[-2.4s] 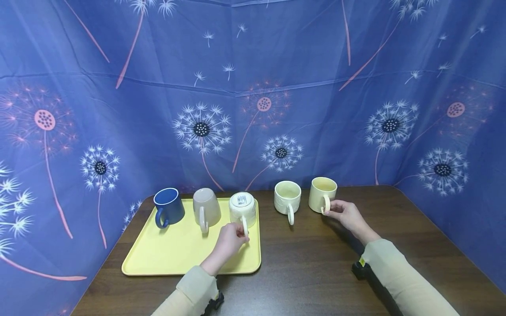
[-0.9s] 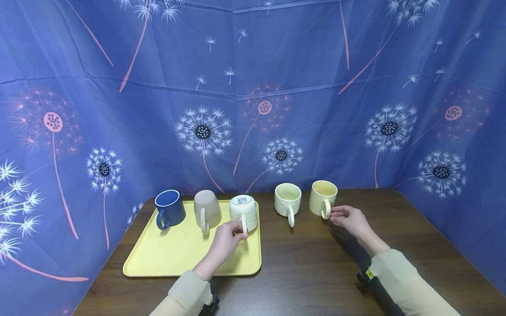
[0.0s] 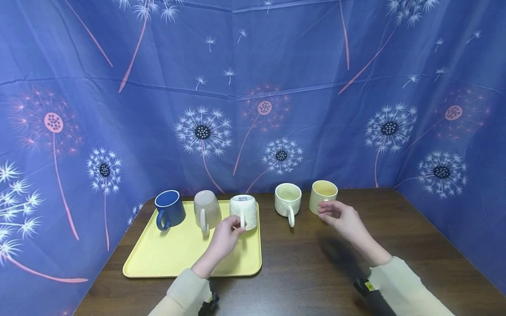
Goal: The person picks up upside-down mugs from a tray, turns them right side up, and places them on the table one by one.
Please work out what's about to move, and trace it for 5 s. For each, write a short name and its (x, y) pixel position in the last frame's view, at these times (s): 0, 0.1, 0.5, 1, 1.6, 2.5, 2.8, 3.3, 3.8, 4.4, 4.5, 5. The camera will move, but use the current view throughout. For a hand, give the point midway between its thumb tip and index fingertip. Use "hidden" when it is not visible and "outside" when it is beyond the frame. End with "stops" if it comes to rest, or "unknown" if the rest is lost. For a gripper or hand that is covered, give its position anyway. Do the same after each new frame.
white embossed mug: (244, 212) (243, 213) (243, 214) (242, 216) (241, 215) (254, 228) (260, 237) (275, 254) (284, 266) (286, 267) (286, 268) (290, 262)
left hand: (249, 229) (248, 228) (246, 224) (243, 220) (242, 217) (251, 229) (257, 236) (272, 251) (279, 259) (280, 257) (281, 257) (284, 251)
right hand: (325, 212) (323, 213) (317, 215) (311, 220) (306, 221) (295, 225) (293, 226) (287, 234) (285, 244) (287, 246) (287, 246) (292, 239)

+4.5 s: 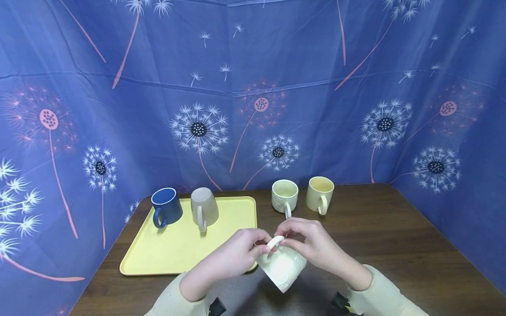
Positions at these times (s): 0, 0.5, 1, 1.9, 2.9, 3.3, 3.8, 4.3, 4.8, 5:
white embossed mug: (282, 264) (286, 258) (287, 255) (280, 255) (271, 257) (267, 257) (261, 256) (262, 253) (266, 249) (267, 249)
left hand: (277, 253) (280, 247) (280, 239) (277, 236) (278, 236) (278, 239) (277, 244) (281, 245) (285, 244) (286, 244)
right hand: (283, 243) (289, 235) (294, 230) (296, 232) (296, 243) (293, 249) (287, 256) (288, 263) (291, 266) (291, 266)

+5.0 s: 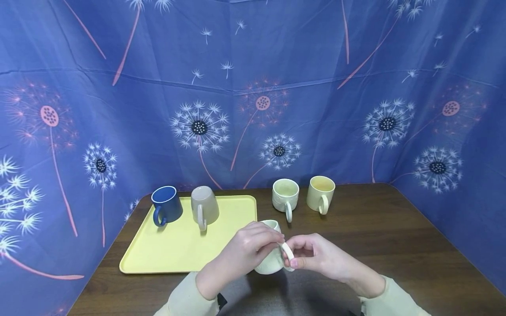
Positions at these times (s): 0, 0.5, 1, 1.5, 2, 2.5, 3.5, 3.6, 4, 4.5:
white embossed mug: (268, 248) (273, 237) (283, 224) (302, 211) (321, 200) (338, 193) (358, 190) stops
left hand: (287, 244) (271, 230) (258, 225) (244, 221) (229, 218) (218, 217) (206, 222) (205, 223) stops
right hand: (292, 266) (297, 260) (310, 250) (325, 236) (342, 227) (357, 218) (369, 208) (369, 208) stops

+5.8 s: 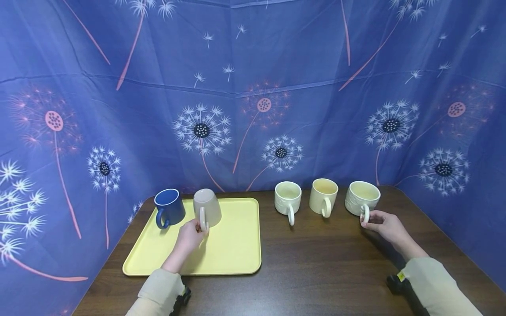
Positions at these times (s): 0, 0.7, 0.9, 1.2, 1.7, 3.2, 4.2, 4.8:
gray mug: (207, 208) (207, 208) (207, 208) (208, 209) (206, 211) (208, 208) (215, 211) (222, 216)
left hand: (207, 232) (207, 234) (206, 234) (206, 235) (204, 236) (209, 226) (215, 220) (220, 223)
right hand: (369, 222) (371, 224) (371, 224) (373, 222) (375, 224) (339, 229) (319, 233) (314, 231)

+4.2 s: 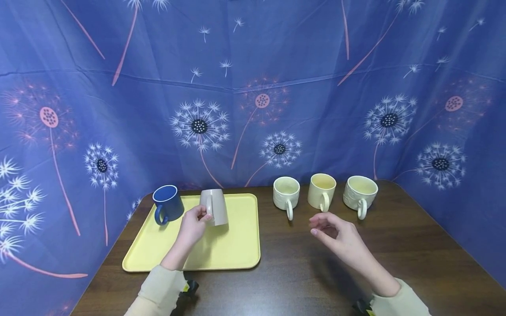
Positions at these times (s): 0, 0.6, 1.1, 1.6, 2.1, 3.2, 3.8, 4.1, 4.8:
gray mug: (213, 207) (220, 212) (227, 213) (238, 216) (249, 224) (269, 259) (274, 265) (276, 265) (285, 258)
left hand: (213, 216) (219, 219) (224, 219) (233, 222) (243, 229) (263, 253) (266, 258) (268, 259) (273, 248)
right hand: (317, 228) (311, 225) (305, 220) (297, 214) (288, 215) (275, 242) (277, 249) (279, 250) (288, 243)

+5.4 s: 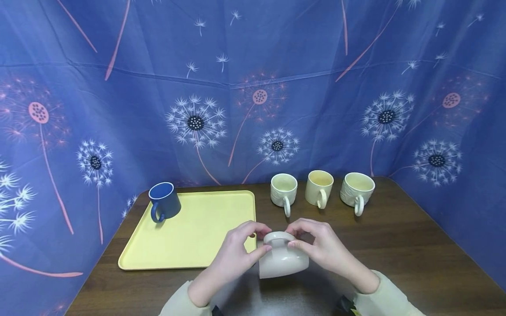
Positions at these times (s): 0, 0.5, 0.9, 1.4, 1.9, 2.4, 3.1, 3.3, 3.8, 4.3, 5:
gray mug: (283, 256) (281, 258) (277, 257) (272, 259) (270, 263) (271, 259) (275, 242) (277, 238) (284, 231) (287, 229) (290, 230)
left hand: (276, 242) (278, 242) (278, 241) (282, 242) (284, 244) (287, 246) (276, 232) (266, 229) (235, 220) (207, 218) (174, 210)
right hand: (291, 242) (293, 244) (294, 248) (291, 255) (288, 258) (289, 264) (292, 261) (293, 259) (299, 256) (300, 253) (302, 263)

